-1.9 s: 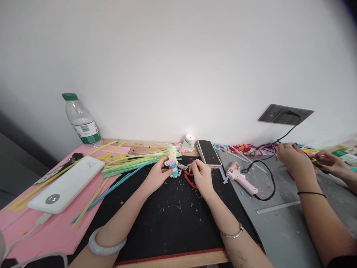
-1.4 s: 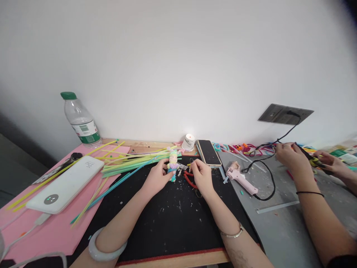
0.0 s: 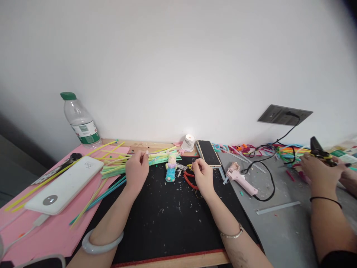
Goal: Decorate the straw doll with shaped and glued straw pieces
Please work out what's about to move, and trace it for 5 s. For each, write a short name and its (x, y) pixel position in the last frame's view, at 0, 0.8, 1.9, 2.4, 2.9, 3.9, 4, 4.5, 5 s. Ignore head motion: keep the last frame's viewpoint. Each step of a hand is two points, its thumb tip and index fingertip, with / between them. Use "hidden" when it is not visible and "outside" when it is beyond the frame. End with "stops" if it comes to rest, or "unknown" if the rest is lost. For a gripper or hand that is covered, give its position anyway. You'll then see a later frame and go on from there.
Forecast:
cream fuzzy straw: hidden hidden hidden hidden hidden hidden hidden (159, 145) (145, 136)
left hand: (147, 153)/(146, 161) (154, 140)/(154, 151) (155, 137)/(153, 143) (137, 136)/(140, 141) (138, 137)/(141, 147) (158, 151)/(162, 152) (158, 150)/(162, 152) (157, 144)/(163, 148) (152, 135)/(159, 133)

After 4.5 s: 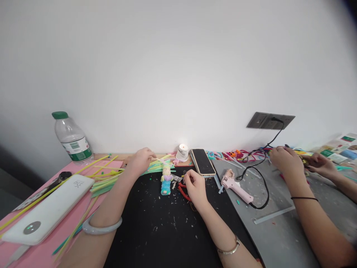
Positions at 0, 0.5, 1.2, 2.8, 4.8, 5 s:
cream fuzzy straw: (152, 157) (137, 150) (107, 134) (182, 144) hidden hidden
light yellow-green fuzzy straw: hidden hidden hidden hidden (176, 150) (192, 138)
left hand: (150, 157)/(156, 159) (144, 148)/(151, 145) (114, 133)/(110, 131) (146, 163)/(147, 163) (141, 167)/(139, 174) (140, 168)/(141, 171)
right hand: (186, 174)/(187, 183) (185, 174)/(187, 183) (186, 174)/(187, 183) (193, 134)/(186, 138) (212, 137)/(208, 141) (220, 135)/(216, 140)

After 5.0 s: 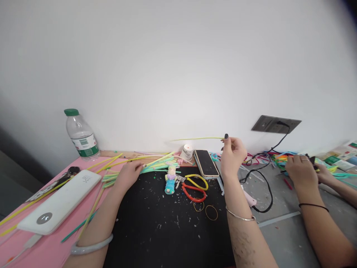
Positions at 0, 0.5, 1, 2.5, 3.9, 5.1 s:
light yellow-green fuzzy straw: (198, 138) (163, 223) (161, 215) (145, 217) (143, 230) (137, 216)
left hand: (145, 166)/(146, 169) (163, 167)/(167, 171) (178, 179)/(174, 187) (163, 168)/(161, 171) (175, 179)/(175, 181) (157, 164)/(155, 169)
right hand: (226, 137)/(221, 142) (184, 173)/(189, 179) (179, 170)/(183, 178) (181, 172)/(182, 178) (179, 174)/(179, 180) (200, 191)/(195, 183)

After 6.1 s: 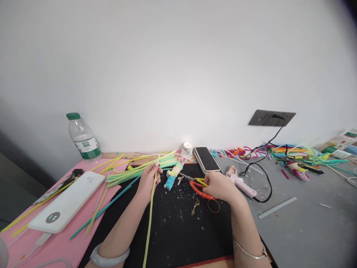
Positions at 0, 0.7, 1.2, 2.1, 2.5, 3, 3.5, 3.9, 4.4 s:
red and yellow handled scissors: (195, 183) (192, 176) (196, 162) (193, 169) (188, 171) (180, 181) (177, 183) stops
light yellow-green fuzzy straw: (151, 212) (157, 218) (153, 217) (172, 218) stops
left hand: (161, 163)/(160, 169) (173, 173)/(171, 177) (166, 166)/(165, 171) (182, 179)/(180, 187) (169, 167)/(170, 173) (166, 166)/(166, 176) (170, 168)/(169, 177) stops
right hand: (208, 190)/(209, 189) (207, 183)/(204, 181) (196, 175)/(196, 174) (185, 171)/(189, 174) (182, 176)/(190, 177) (176, 182)/(183, 187) (176, 184)/(182, 187) stops

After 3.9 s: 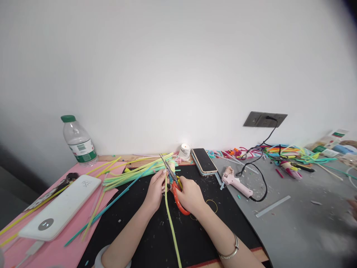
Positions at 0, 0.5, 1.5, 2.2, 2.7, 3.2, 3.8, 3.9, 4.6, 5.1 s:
red and yellow handled scissors: (175, 184) (175, 184) (175, 183) (176, 181) (184, 173) (191, 173) (192, 172) (193, 172) (202, 167) (194, 167)
light yellow-green fuzzy straw: (170, 219) (171, 219) (166, 222) (163, 223) (163, 217) (169, 220) (170, 219) (170, 219) (161, 221) (152, 218)
left hand: (169, 170)/(167, 178) (168, 170)/(166, 178) (166, 169)/(164, 178) (168, 170)/(167, 178) (167, 170)/(167, 177) (176, 181)/(174, 186) (181, 189)/(178, 195) (183, 187)/(180, 194) (184, 188)/(182, 196) (174, 175)/(176, 178)
right hand: (175, 185)/(179, 189) (174, 186)/(179, 189) (171, 187)/(178, 191) (174, 184)/(183, 189) (180, 177)/(188, 181) (180, 176)/(187, 178) (182, 178)/(187, 177) (182, 177)/(187, 176) (192, 172)/(196, 171) (189, 169)/(194, 173)

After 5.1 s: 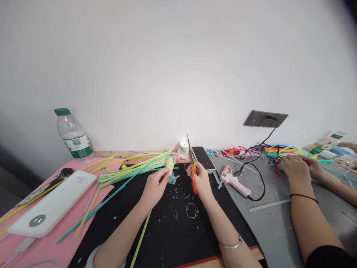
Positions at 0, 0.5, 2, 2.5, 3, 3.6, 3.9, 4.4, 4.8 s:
red and yellow handled scissors: (193, 165) (181, 180) (174, 189) (173, 194) (189, 184) (192, 180) (189, 176) (199, 169) (187, 171)
light yellow-green fuzzy straw: (148, 216) (151, 215) (154, 221) (146, 218) (121, 219) (132, 214) (134, 219) (123, 223) (124, 224)
left hand: (172, 173)/(174, 176) (161, 166)/(165, 170) (160, 173)/(161, 181) (156, 177)/(158, 183) (148, 175)/(147, 182) (155, 171)/(153, 168) (155, 180)/(157, 176) (150, 169)/(150, 167) (150, 166)/(148, 157)
right hand: (187, 167)/(192, 171) (176, 180)/(187, 187) (164, 189)/(179, 199) (162, 196)/(179, 203) (181, 180)/(192, 196) (188, 174)/(194, 191) (186, 181)/(188, 186) (198, 166)/(195, 177) (183, 175)/(191, 181)

